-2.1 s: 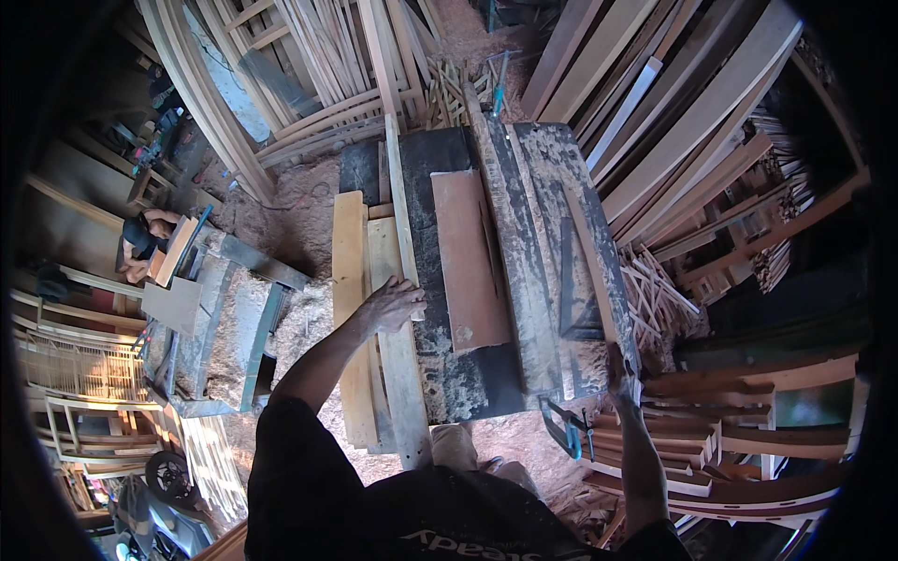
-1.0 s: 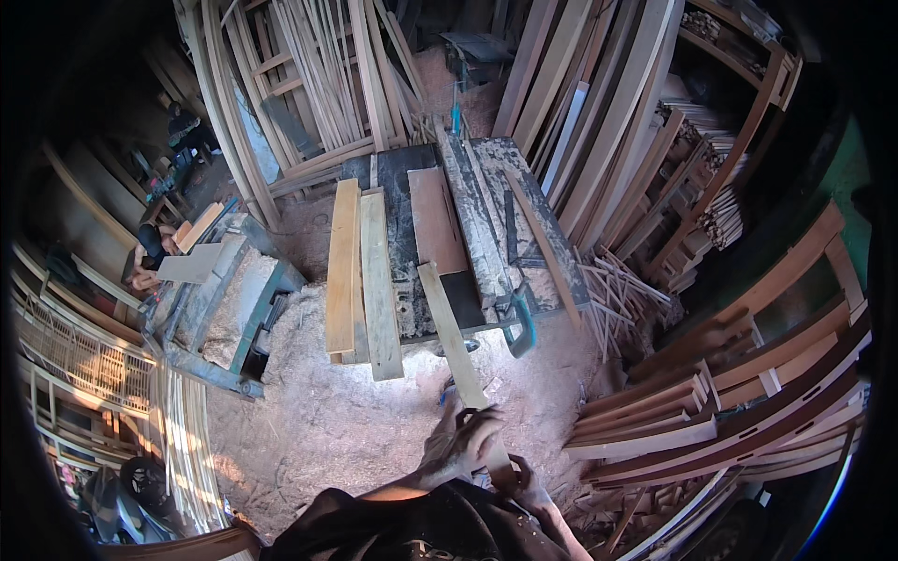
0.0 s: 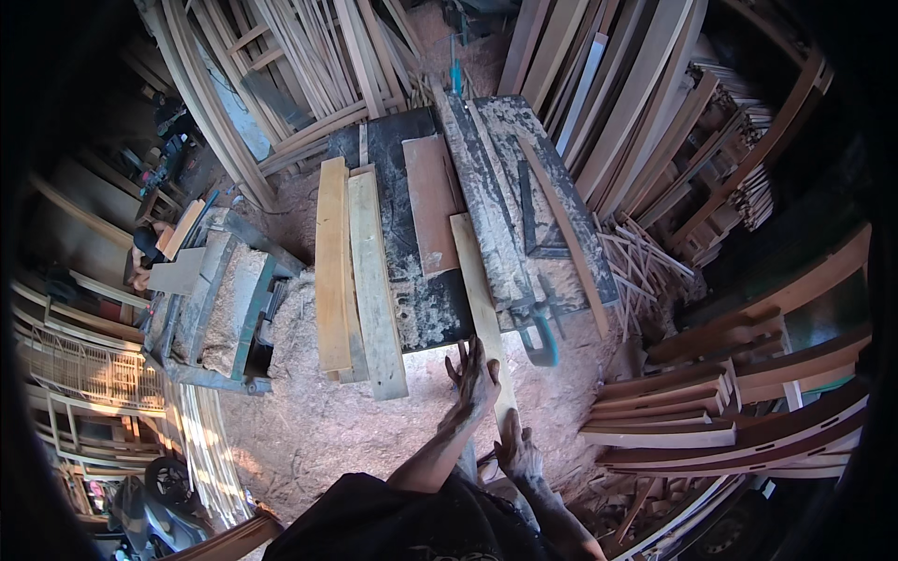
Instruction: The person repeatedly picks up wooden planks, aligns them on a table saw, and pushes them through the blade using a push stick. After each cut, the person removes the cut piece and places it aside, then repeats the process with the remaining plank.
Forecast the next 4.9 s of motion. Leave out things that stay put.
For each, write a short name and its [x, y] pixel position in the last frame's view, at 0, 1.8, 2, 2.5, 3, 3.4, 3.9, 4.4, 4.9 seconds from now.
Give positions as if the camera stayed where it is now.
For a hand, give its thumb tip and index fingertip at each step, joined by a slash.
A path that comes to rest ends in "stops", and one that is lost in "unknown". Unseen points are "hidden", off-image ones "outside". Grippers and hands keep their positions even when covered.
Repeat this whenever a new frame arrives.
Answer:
narrow pale wooden plank: [481, 309] [463, 238] [464, 237] [462, 224] [461, 223] [460, 223] [462, 222] [460, 221] [457, 208]
long thin wooden push stick: [570, 231] [570, 231] [570, 231] [570, 231] [560, 213] [576, 297] [526, 441] [524, 430] [517, 404]
left hand: [495, 364]/[475, 340] [484, 362]/[482, 316] [492, 364]/[483, 313] [483, 337]/[473, 279] [486, 337]/[474, 292] [485, 330]/[476, 302] [477, 326]/[474, 307] [478, 321]/[474, 305] [475, 308]/[472, 291]
right hand: [497, 445]/[517, 412] [482, 341]/[494, 304] [483, 350]/[496, 314] [580, 396]/[585, 384] [584, 299]/[592, 276] [608, 475]/[604, 445] outside/[568, 543] [564, 560]/[568, 543] [555, 536]/[557, 519]

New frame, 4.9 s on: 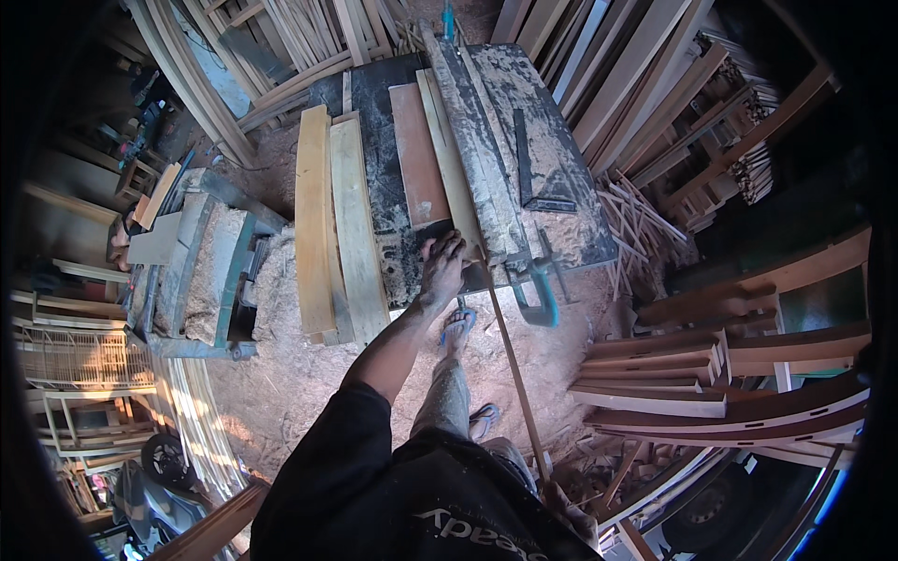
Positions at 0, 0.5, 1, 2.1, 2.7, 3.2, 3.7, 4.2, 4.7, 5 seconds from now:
narrow pale wooden plank: [449, 154] [446, 149] [447, 146] [443, 133] [436, 113] [432, 103] [429, 92] [424, 84] [406, 56] [400, 60]
long thin wooden push stick: [514, 367] [507, 344] [504, 334] [502, 313] [499, 289] [492, 271] [487, 258] [483, 243] [476, 188] [455, 67]
left hand: [466, 262]/[463, 244] [465, 250]/[460, 234] [461, 250]/[463, 244] [511, 290]/[492, 287] [496, 246]/[484, 246] [487, 224]/[472, 227] [481, 208]/[471, 213] [478, 186]/[476, 191] [457, 161]/[440, 152] [338, 224]/[347, 224]
right hand: [551, 506]/[553, 487] [531, 446]/[528, 424] [528, 432]/[526, 407] [527, 380]/[524, 349] [502, 312]/[499, 321] [497, 288]/[492, 272] [491, 271]/[485, 257] [481, 244]/[476, 245] [484, 217]/[487, 200] [441, 57]/[439, 63]

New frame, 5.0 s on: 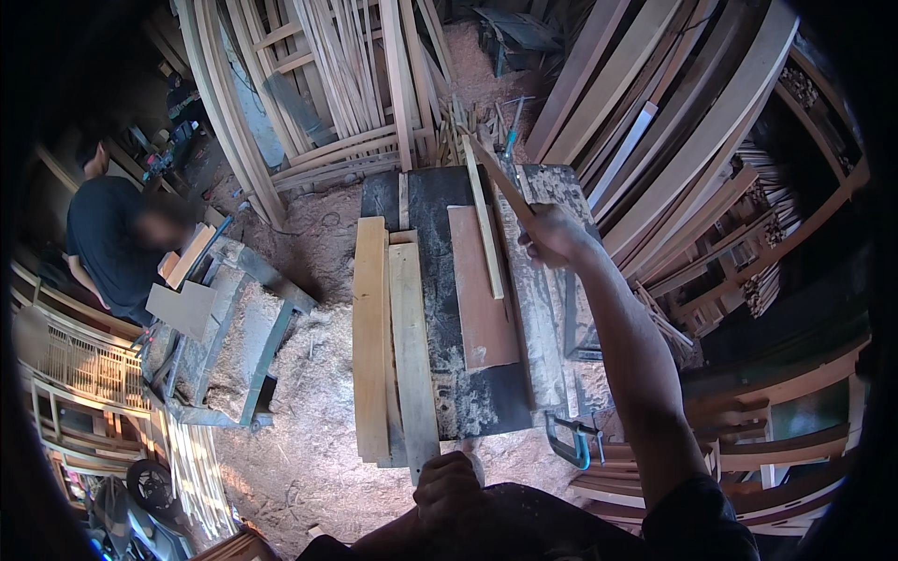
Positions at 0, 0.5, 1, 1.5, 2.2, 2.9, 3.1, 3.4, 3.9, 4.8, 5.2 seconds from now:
narrow pale wooden plank: [483, 213] [479, 207] [417, 237] [427, 244] [387, 322] [550, 436] [558, 445] [545, 347] [383, 79] hidden hidden
long thin wooden push stick: [528, 219] [547, 286] [522, 322] [542, 245] [607, 312] stops
wide pale wooden plank: [411, 351] [411, 351] [411, 351] [411, 351] [411, 351] [411, 351] [411, 351] [411, 351] [411, 351] [422, 361] [464, 432]
left hand: [479, 467]/[480, 460] [394, 416]/[405, 422] [414, 345]/[413, 344] [431, 239]/[417, 237] [390, 323]/[392, 324] [547, 478]/[548, 464] [540, 482]/[544, 451] [430, 488]/[430, 478] [384, 474]/[384, 467] [423, 474]/[423, 463] [446, 445]/[466, 430]
right hand: [526, 222]/[520, 223] [544, 287]/[541, 283] [551, 350]/[540, 329] [595, 430]/[604, 394] [621, 399]/[627, 377] [514, 552]/[515, 527] outside/[506, 541] [514, 475]/[513, 438] [603, 40]/[583, 8] [454, 476]/[462, 468] [527, 559]/[526, 555]

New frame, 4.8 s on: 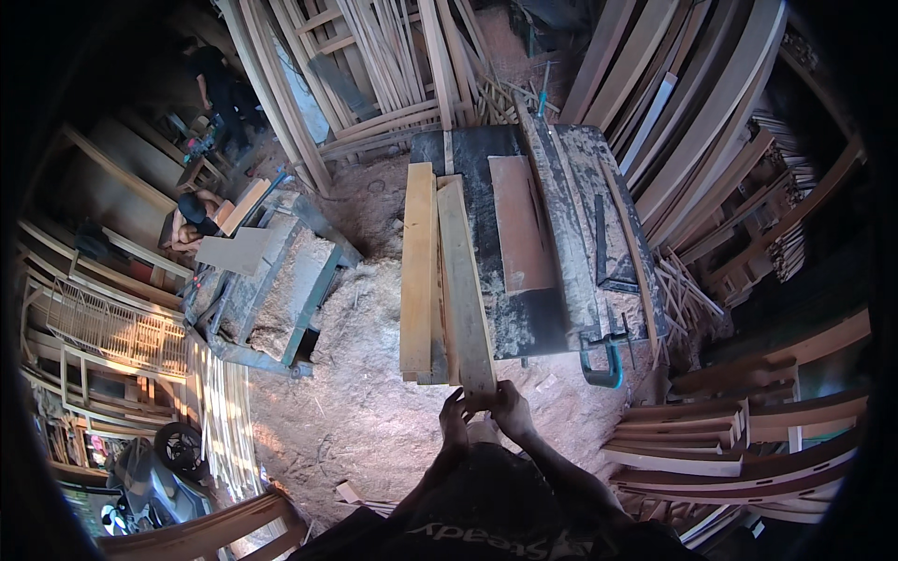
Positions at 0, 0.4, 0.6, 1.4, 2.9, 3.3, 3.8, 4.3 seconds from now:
wide pale wooden plank: [464, 292] [502, 354] [512, 386] [541, 372] [538, 297] [538, 289] [539, 282] [539, 274]
left hand: [460, 396]/[461, 389] [485, 358]/[504, 347] [500, 367]/[522, 353] [550, 390]/[530, 385] [544, 305]/[530, 288] [535, 348]/[530, 327] [533, 375]/[538, 352] [540, 400]/[543, 357]
right hand: [491, 397]/[499, 390] [561, 474]/[562, 463] [561, 514]/[559, 502] [544, 493]/[575, 464] [536, 412]/[564, 375] [536, 400]/[563, 361] [535, 384]/[564, 349] [542, 372]/[557, 343]

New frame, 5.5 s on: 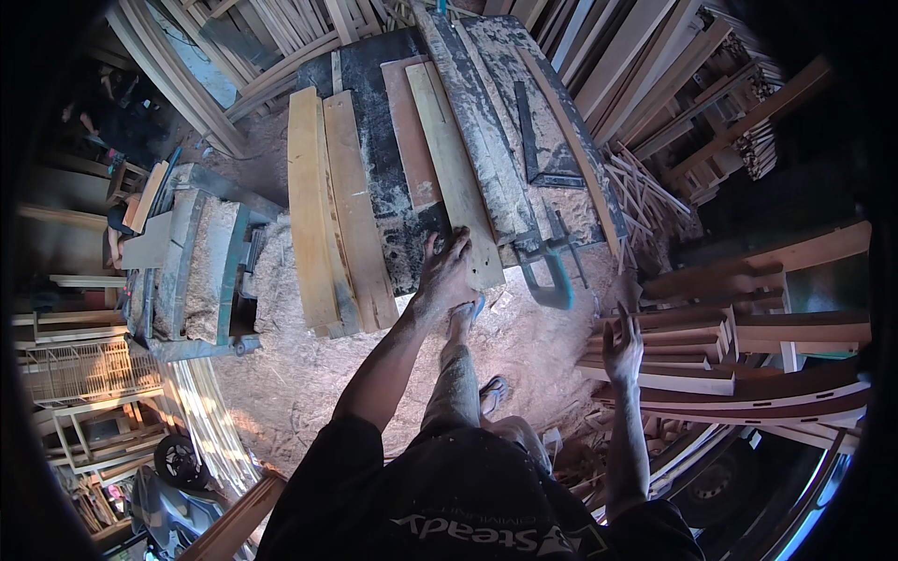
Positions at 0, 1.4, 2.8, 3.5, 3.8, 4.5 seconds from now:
long thin wooden push stick: [578, 150] [525, 337] [537, 358] [527, 324] [528, 321] [536, 336]
wide pale wooden plank: [455, 168] [443, 138] [445, 135] [439, 115] [438, 113] [437, 103]
left hand: [477, 294]/[466, 240] [469, 247]/[454, 223] [457, 239]/[451, 213] [442, 214]/[443, 187] [442, 211]/[442, 184] [518, 264]/[495, 247]
right hand: [610, 322]/[620, 300] [583, 488]/[580, 467] [578, 502]/[579, 473] [572, 479]/[573, 450] [569, 475]/[570, 442] [563, 452]/[562, 430]

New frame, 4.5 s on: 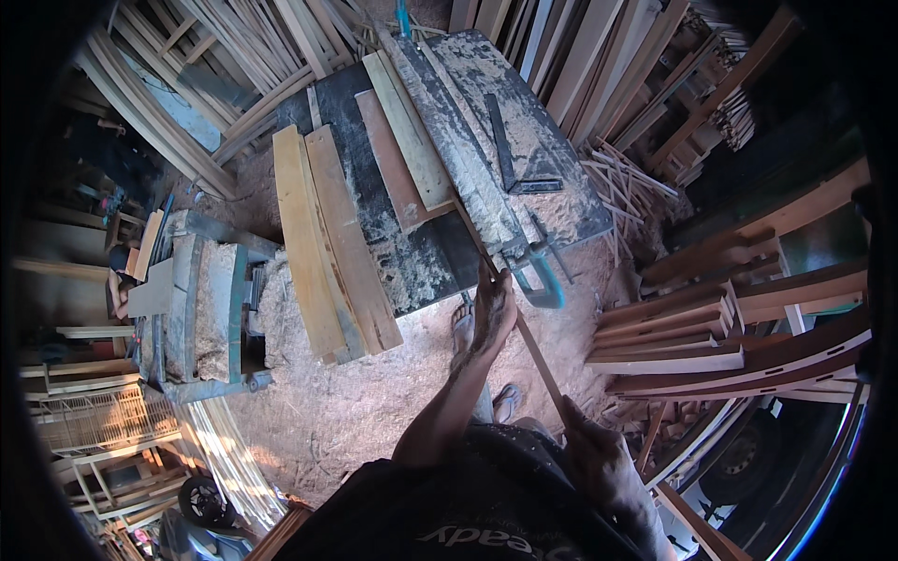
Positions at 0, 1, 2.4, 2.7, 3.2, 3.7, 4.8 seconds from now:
long thin wooden push stick: [528, 337] [492, 269] [401, 91] [384, 136] [497, 54] [536, 140] [575, 215]
wide pale wooden plank: [408, 129] [395, 90] [336, 61] [310, 98] [342, 130] [344, 172] [538, 263]
left hand: [508, 271]/[484, 257] [468, 203]/[460, 194] [330, 182]/[326, 176] [366, 189]/[356, 184] [388, 202]/[371, 201] [386, 259]/[363, 257] [543, 427]/[527, 390]
right hand: [570, 444]/[567, 423] [523, 340]/[520, 308] [424, 109]/[425, 107] [475, 210]/[441, 172] [599, 190]/[598, 163] [593, 241]/[592, 220] [551, 399]/[519, 344]

